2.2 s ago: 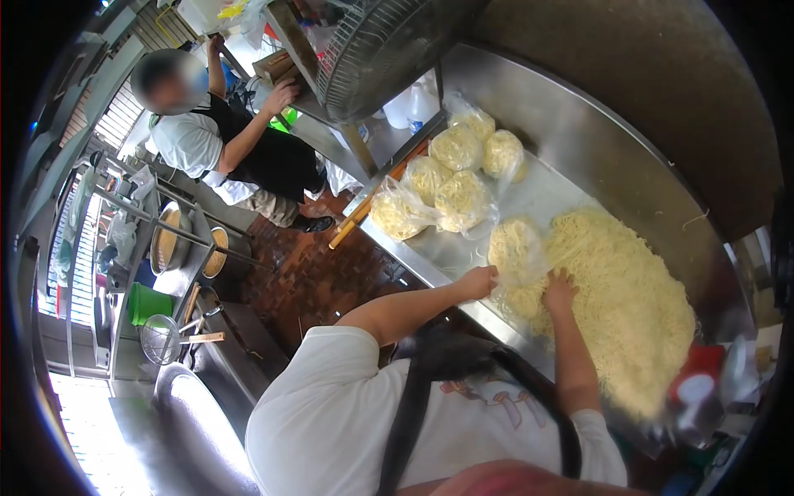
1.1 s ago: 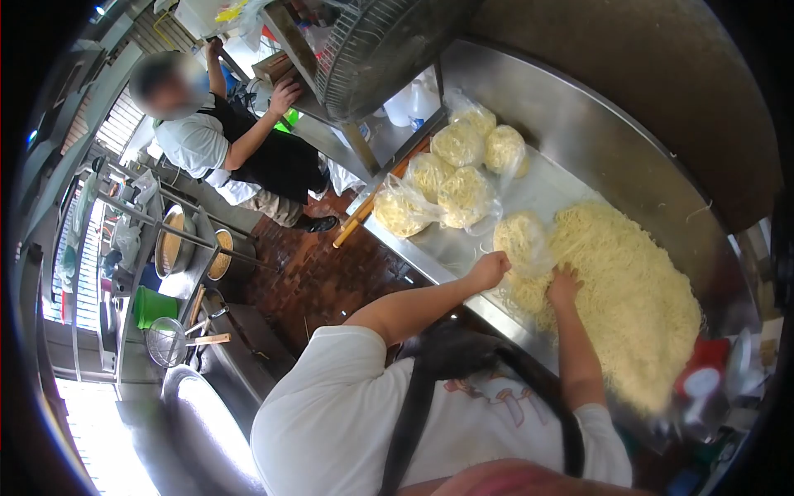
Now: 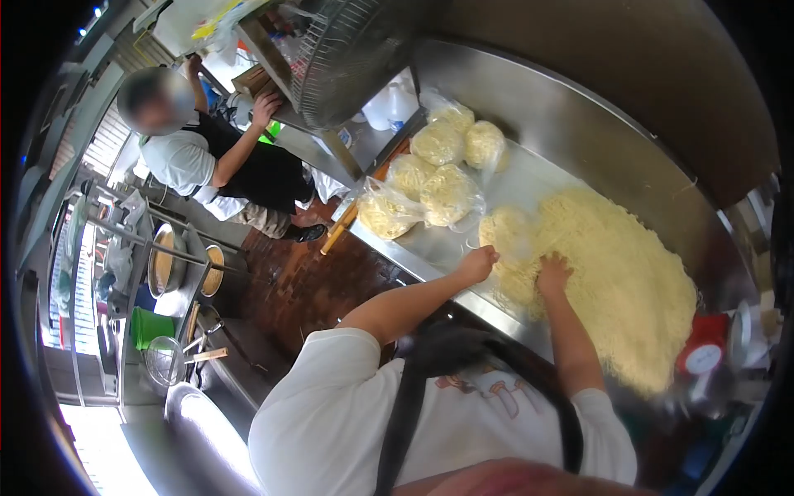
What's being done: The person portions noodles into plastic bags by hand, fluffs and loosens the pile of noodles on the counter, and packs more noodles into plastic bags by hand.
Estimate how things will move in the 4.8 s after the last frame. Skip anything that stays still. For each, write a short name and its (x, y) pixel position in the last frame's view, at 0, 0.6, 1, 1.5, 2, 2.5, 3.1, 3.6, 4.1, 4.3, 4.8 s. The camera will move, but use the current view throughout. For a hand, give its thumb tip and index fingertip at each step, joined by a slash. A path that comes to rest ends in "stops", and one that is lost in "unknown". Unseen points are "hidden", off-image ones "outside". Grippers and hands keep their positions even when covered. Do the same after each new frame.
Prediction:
clear plastic bag of noodles: (506, 239) (504, 239) (506, 239) (506, 238) (507, 238) (504, 240) (504, 241) (503, 239) (500, 239) (497, 235) (506, 260)
left hand: (498, 255)/(492, 259) (495, 269)/(488, 265) (493, 265)/(489, 261) (490, 249)/(487, 254) (500, 259)/(491, 255) (508, 262)/(502, 261) (508, 272)/(499, 270) (508, 264)/(500, 264) (503, 269)/(500, 262) (517, 264)/(515, 227) (592, 204)/(582, 150)
right hand: (544, 270)/(545, 255) (543, 272)/(544, 256) (543, 274)/(545, 257) (542, 271)/(544, 256) (542, 270)/(544, 258) (543, 270)/(544, 258) (542, 273)/(544, 257) (540, 271)/(540, 260) (524, 265)/(521, 259) (526, 271)/(524, 263) (533, 277)/(537, 274)

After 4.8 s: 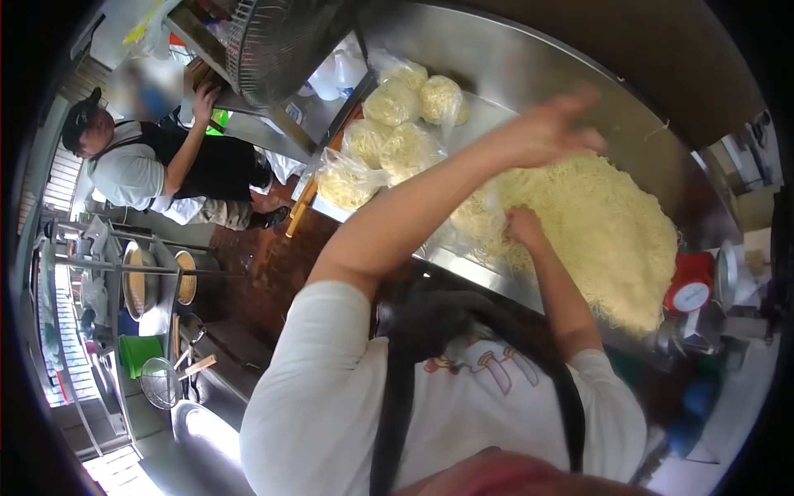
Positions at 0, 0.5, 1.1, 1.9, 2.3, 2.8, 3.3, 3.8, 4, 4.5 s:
clear plastic bag of noodles: (479, 215) (470, 194) (474, 184) (493, 193) (489, 193) (489, 194) (478, 202) (450, 191) stops
handful of yellow noodle strands: hidden hidden hidden hidden hidden (531, 222) (521, 214) (507, 187) (540, 183) (529, 199)
left hand: (573, 149)/(555, 93) (493, 238)/(490, 214) (478, 206)/(477, 200) (537, 228)/(534, 223) (509, 225)/(518, 193) (501, 235)/(515, 198) (494, 214)/(494, 211) (474, 177)/(475, 159) (466, 171)/(466, 150) (453, 202)/(454, 187)
right hand: (510, 229)/(514, 225) (510, 234)/(508, 210) (504, 221)/(500, 205) (505, 202)/(503, 185) (528, 222)/(526, 210) (550, 214)/(546, 199) (532, 237)/(541, 205) (540, 202)/(536, 182) (603, 200)/(605, 183) (563, 207)/(557, 188)

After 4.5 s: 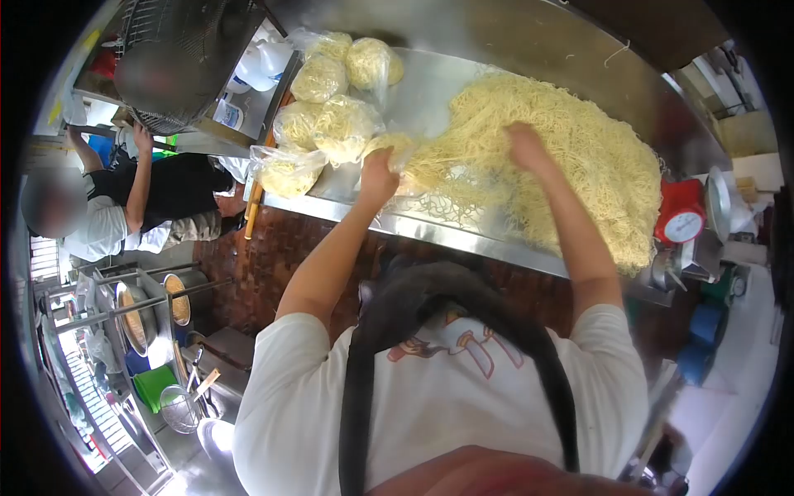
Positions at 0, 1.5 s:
clear plastic bag of noodles: (388, 156) (429, 169)
left hand: (392, 167)/(390, 151) (428, 145)/(422, 146)
right hand: (518, 149)/(508, 129) (462, 154)/(456, 138)

